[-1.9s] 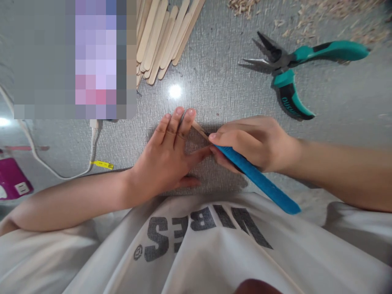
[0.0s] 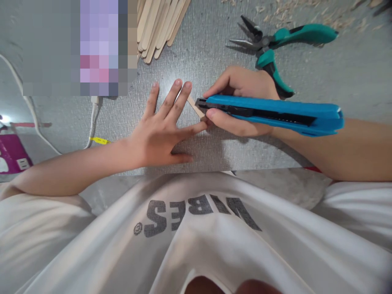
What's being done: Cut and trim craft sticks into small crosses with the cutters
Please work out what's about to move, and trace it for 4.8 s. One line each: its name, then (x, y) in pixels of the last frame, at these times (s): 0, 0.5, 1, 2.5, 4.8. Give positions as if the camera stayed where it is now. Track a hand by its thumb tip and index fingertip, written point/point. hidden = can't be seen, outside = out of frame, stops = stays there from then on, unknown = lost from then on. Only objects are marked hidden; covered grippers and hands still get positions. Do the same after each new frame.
wooden craft stick: (196, 108) (197, 107) (197, 110) (193, 116) (192, 120)
left hand: (191, 157)/(204, 113) (192, 155)/(203, 115) (190, 137)/(191, 119) (186, 128)/(197, 101) (185, 134)/(207, 98)
right hand: (206, 114)/(204, 107) (211, 113)/(214, 105) (205, 123)/(206, 108) (207, 119)/(196, 110) unknown

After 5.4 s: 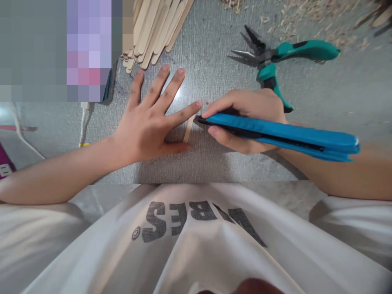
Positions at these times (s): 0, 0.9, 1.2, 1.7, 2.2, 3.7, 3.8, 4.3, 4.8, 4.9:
blue utility knife: (273, 134) (251, 147) (258, 146) (259, 141) (256, 140) (253, 139) (254, 138) (252, 139) (242, 148) (241, 149)
wooden craft stick: (189, 129) (191, 125) (192, 120) (196, 115) (195, 113) (196, 113) (196, 114) (196, 114) (197, 115) (198, 117)
left hand: (182, 145)/(203, 106) (186, 144)/(192, 98) (190, 154)/(188, 117) (186, 159)/(206, 127) (188, 160)/(210, 124) (188, 159)/(203, 129) (188, 159)/(205, 129) (187, 158)/(204, 127) (190, 158)/(202, 130) (192, 159)/(204, 130)
right hand: (208, 131)/(201, 122) (200, 136)/(196, 125) (205, 133)/(200, 124) (206, 129)/(204, 118) (205, 127)/(203, 116) (205, 128)/(201, 115) (205, 128)/(201, 115) (204, 129)/(199, 117) (200, 130)/(196, 121) (200, 129)/(195, 120)

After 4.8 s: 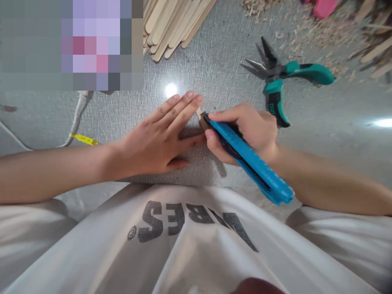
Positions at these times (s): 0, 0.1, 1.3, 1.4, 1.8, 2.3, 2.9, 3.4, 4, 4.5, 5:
blue utility knife: (246, 157) (247, 157) (236, 160) (236, 161) (237, 162) (235, 162) (230, 164) (240, 160) (232, 164) (208, 174) (243, 164)
wooden craft stick: (202, 118) (202, 120) (203, 120) (203, 120) (204, 122) (204, 124) (201, 124) (201, 122) (193, 123) (191, 124) (194, 121)
left hand: (189, 160)/(205, 134) (191, 161)/(207, 133) (193, 161)/(210, 135) (192, 161)/(208, 136) (191, 163)/(211, 134) (186, 163)/(208, 132) (185, 165)/(203, 137) (186, 166)/(206, 136) (193, 139)/(189, 115) (189, 139)/(193, 105) (192, 139)/(195, 103)
right hand: (205, 133)/(203, 124) (206, 133)/(203, 123) (205, 135)/(200, 127) (205, 136)/(202, 126) (207, 137)/(205, 129) (209, 136)/(204, 132) (209, 137)/(201, 137) (209, 137)/(205, 133) (199, 146)/(196, 140) (184, 176)/(191, 139) (208, 144)/(203, 138)

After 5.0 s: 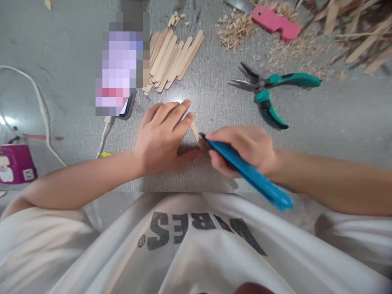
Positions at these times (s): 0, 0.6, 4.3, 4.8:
blue utility knife: (243, 167) (246, 167) hidden (256, 165)
wooden craft stick: (196, 133) (196, 141) stops
left hand: (196, 149)/(195, 119) (192, 152)/(201, 126) (193, 153)/(207, 126) (192, 151)/(208, 127)
right hand: (210, 152)/(203, 147) (212, 153)/(206, 157) unknown

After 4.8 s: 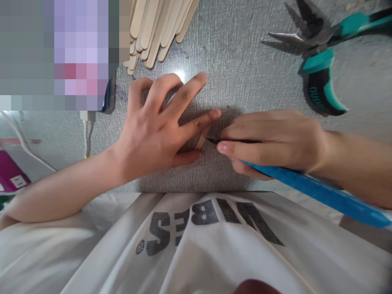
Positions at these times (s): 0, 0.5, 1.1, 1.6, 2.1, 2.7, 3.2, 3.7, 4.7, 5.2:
blue utility knife: (291, 177) (301, 168) (302, 164) (281, 187) (285, 200) (325, 166) (320, 77) (267, 128) (279, 87) (253, 114)
wooden craft stick: (203, 137) (203, 135) (203, 137) (203, 137) (201, 135) (196, 126) (194, 108) (208, 72) (210, 110) (222, 114)
left hand: (197, 147)/(218, 114) (193, 148)/(216, 114) (191, 143)/(219, 113) (199, 150)/(218, 113) (192, 146)/(213, 113) (196, 152)/(205, 106) (200, 131)/(201, 105) (214, 98)/(213, 71) (210, 117)/(202, 84) (203, 108)/(201, 108)
right hand: (226, 149)/(222, 158) (239, 143)/(230, 155) (228, 142)/(221, 151) (225, 152)/(225, 159) (233, 175)/(233, 173) (250, 142)/(244, 121) (327, 60)/outside (246, 115)/(277, 50) (245, 98)/(251, 108) (233, 122)/(254, 127)

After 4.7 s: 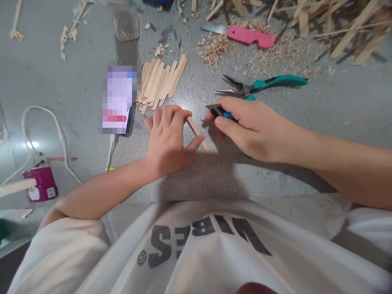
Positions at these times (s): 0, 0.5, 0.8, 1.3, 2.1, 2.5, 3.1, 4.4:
blue utility knife: (228, 116) (224, 132) (215, 135) (214, 138) (220, 138) (221, 140) (207, 141) (242, 136)
wooden craft stick: (197, 132) (204, 134) (203, 137) (200, 139) (198, 142) (199, 138) (198, 139) (200, 135)
left hand: (198, 137)/(189, 117) (191, 131)/(191, 132) (192, 133)/(192, 136) (190, 130)/(192, 131) (182, 139)/(176, 146) (188, 136)/(174, 150) (189, 140)/(178, 152) (192, 142)/(179, 153)
right hand: (213, 123)/(218, 128) (213, 139)/(226, 141) (210, 145)/(232, 145) (209, 147)/(226, 149) (208, 141)/(211, 141) (212, 139)/(217, 135) (207, 144)/(210, 141) (205, 143)/(212, 139)

